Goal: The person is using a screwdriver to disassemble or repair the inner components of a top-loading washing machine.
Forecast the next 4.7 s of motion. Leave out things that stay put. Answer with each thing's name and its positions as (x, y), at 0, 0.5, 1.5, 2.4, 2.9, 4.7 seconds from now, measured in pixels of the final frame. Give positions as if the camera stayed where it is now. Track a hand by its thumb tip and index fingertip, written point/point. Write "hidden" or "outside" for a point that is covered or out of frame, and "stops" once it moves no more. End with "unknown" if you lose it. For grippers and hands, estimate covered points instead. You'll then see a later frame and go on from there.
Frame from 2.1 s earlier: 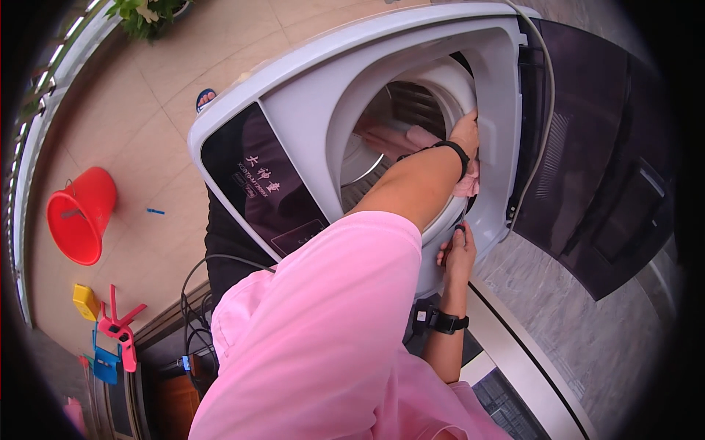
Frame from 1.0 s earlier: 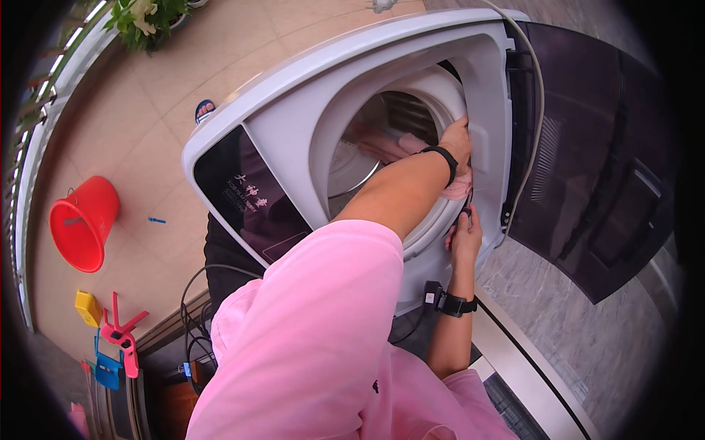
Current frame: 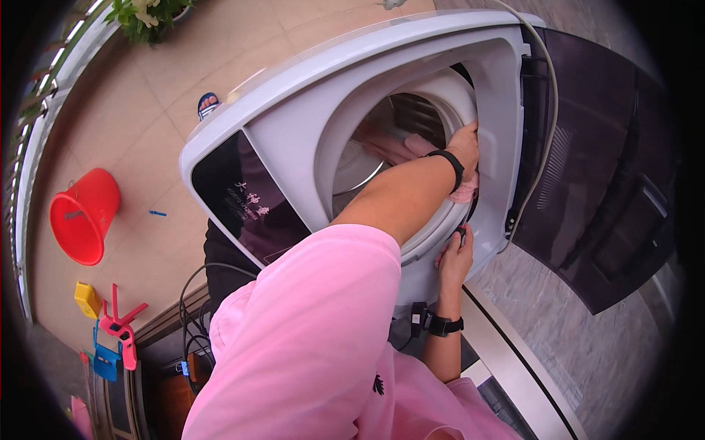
pink cloth: (420, 145) (419, 145) (421, 144) (432, 154) (439, 157) (411, 189)
red and black screwdriver: (463, 229) (472, 209) (468, 226) hidden hidden (454, 245)
washing machine drum with white rim: (392, 165) (393, 166) (399, 163) (421, 154) (427, 154) (400, 163)
left hand: (472, 168)/(485, 151) (472, 164)/(483, 149) (469, 167)/(481, 150) (478, 154)/(494, 130) (481, 162)/(495, 140) (464, 214)/(460, 204)
right hand: (458, 232)/(464, 224) (467, 212)/(471, 203) (463, 230)/(472, 222) (461, 234)/(471, 224) (469, 214)/(478, 207) (448, 249)/(451, 239)

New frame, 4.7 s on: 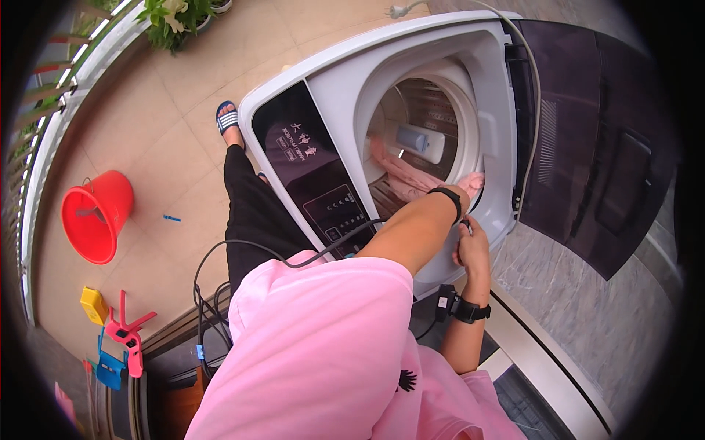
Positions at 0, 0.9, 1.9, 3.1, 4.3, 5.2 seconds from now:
pink cloth: (421, 179) (431, 168) (441, 157) (444, 168) (455, 185) (468, 180)
red and black screwdriver: (466, 223) (462, 251) (485, 270) (458, 213) (453, 210) (460, 196)
washing machine drum with white rim: (411, 146) (411, 146) (411, 146) (411, 146) (392, 143) (395, 144)
left hand: (473, 198)/(468, 190) (473, 203)/(479, 203) (467, 182)/(461, 183) (458, 200)/(462, 188) (435, 175)/(465, 169) (443, 167)/(460, 159)
right hand: (461, 227)/(463, 218) (466, 259)/(458, 241) (481, 278)/(484, 261) (454, 213)/(461, 209) (450, 213)/(455, 208) (457, 199)/(463, 195)

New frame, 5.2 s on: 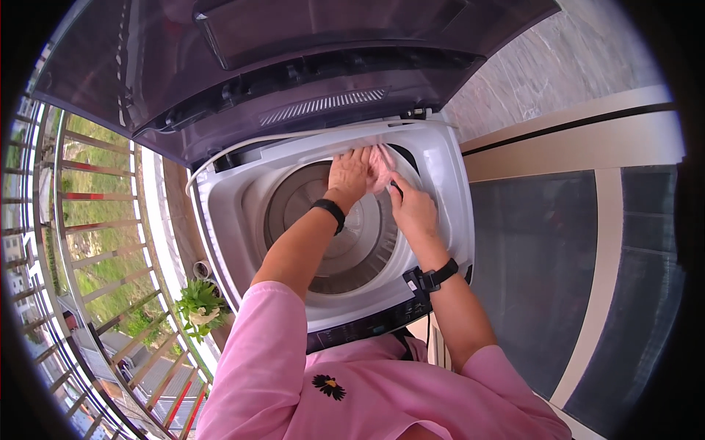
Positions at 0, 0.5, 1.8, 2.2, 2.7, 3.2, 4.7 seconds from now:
pink cloth: (380, 168) (390, 184) (401, 192) (399, 189) (397, 178) (412, 188) (402, 191)
red and black screwdriver: (393, 184) (419, 213) (425, 228) (426, 225) (406, 201) (432, 227) (430, 223)
washing machine drum with white rim: (331, 228) (333, 231) (337, 226) (338, 225) (342, 224) (347, 220) (338, 226)
left hand: (368, 175)/(365, 150) (370, 181)/(370, 145) (356, 182)/(357, 146) (355, 181)/(354, 146) (351, 186)/(353, 150) (345, 183)/(348, 149) (360, 182)/(358, 149)
right hand: (393, 191)/(395, 176) (415, 219)/(419, 205) (422, 238)/(427, 222) (421, 237)/(427, 217) (404, 217)/(409, 194) (429, 236)/(433, 220) (427, 231)/(430, 217)

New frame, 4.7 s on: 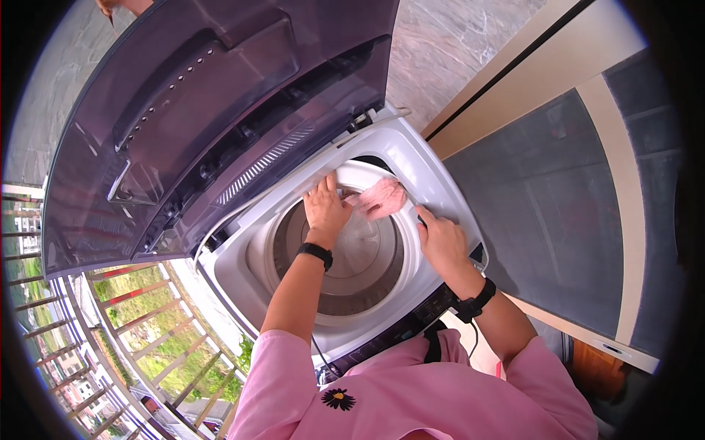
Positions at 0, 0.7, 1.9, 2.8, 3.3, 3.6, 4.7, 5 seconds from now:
pink cloth: (380, 198) (382, 203) (385, 215) (367, 212) (361, 218) stops
red and black screwdriver: (420, 218) (424, 226) (425, 235) (431, 238) (428, 243) (443, 243) (433, 230) (443, 221)
left hand: (344, 202)/(328, 173) (349, 200)/(332, 170) (345, 203)/(333, 169) (408, 214)/(405, 200) (411, 210)/(404, 197) (410, 204)/(402, 197) (386, 211)/(396, 188) (395, 223)/(404, 203)
right hand: (419, 227)/(418, 211) (423, 236)/(424, 220) (428, 248)/(432, 235) (429, 251)/(432, 232) (435, 262)/(436, 248) (440, 260)/(442, 239) (429, 248)/(431, 229) (429, 241)/(433, 237)

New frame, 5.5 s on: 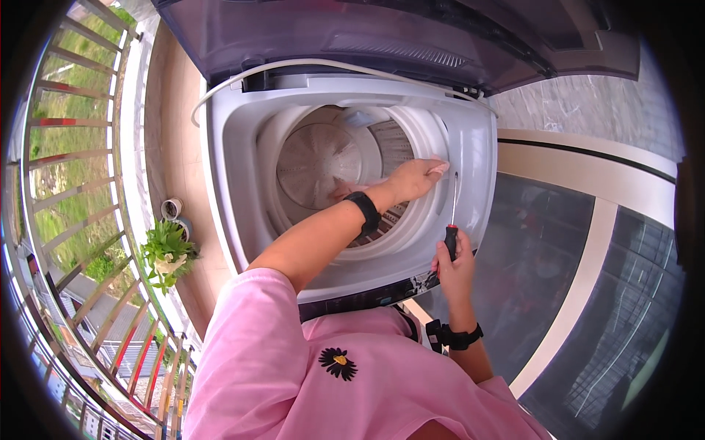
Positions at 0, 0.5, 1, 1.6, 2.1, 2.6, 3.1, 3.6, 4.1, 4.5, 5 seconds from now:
pink cloth: (358, 188) (392, 145) (396, 158) (388, 151) (385, 151) (387, 157) (430, 170) (428, 166) (436, 160) (436, 173) (432, 170)
red and black screwdriver: (452, 229) (434, 215) (448, 203) (439, 201) (441, 200) (442, 217) (443, 213) (444, 206) (442, 195) (447, 222) (455, 210)
left hand: (438, 175)/(440, 173) (447, 163)/(450, 161) (438, 167)/(440, 150) (430, 157)/(439, 129) (437, 166)/(444, 139) (433, 171)/(440, 142) (430, 172)/(438, 139) (434, 170)/(434, 136) (433, 170)/(437, 143) (433, 188)/(437, 141) (435, 173)/(434, 137)
right hand: (440, 243)/(449, 230) (429, 223)/(426, 228) (440, 212)/(447, 207) (435, 203)/(438, 195) (432, 219)/(445, 197) (436, 230)/(444, 217) (438, 223)/(444, 210) (440, 215)/(447, 199) (437, 205)/(444, 188) (442, 231)/(450, 216) (453, 220)/(456, 204)

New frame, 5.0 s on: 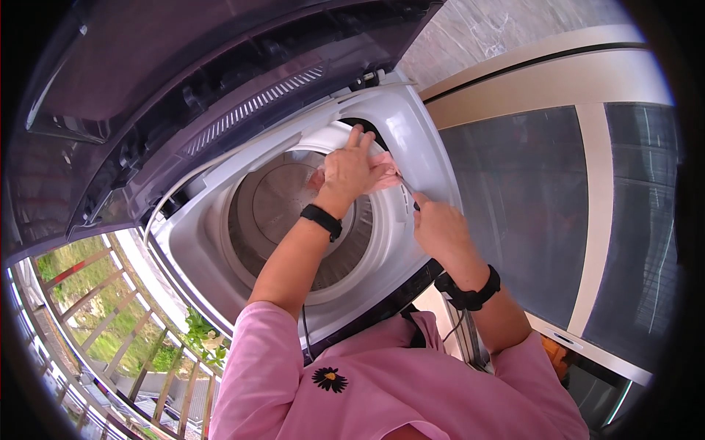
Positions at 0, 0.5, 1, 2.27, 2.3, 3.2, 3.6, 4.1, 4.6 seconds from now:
pink cloth: (380, 172) (383, 182) (323, 183) stops
red and black screwdriver: (416, 203) (438, 215) (483, 200) (410, 176) (408, 174) (398, 171) (399, 167) stops
left hand: (384, 173)/(367, 137) (391, 183)/(372, 139) (363, 178)/(370, 141) stops
right hand: (417, 215)/(417, 196) (445, 220)/(432, 212) (472, 216)/(480, 188) (416, 179)/(426, 162) (414, 179)/(424, 161) (403, 174)/(408, 154) (402, 167)/(412, 148) (406, 162)/(416, 143) (409, 163)/(420, 144)

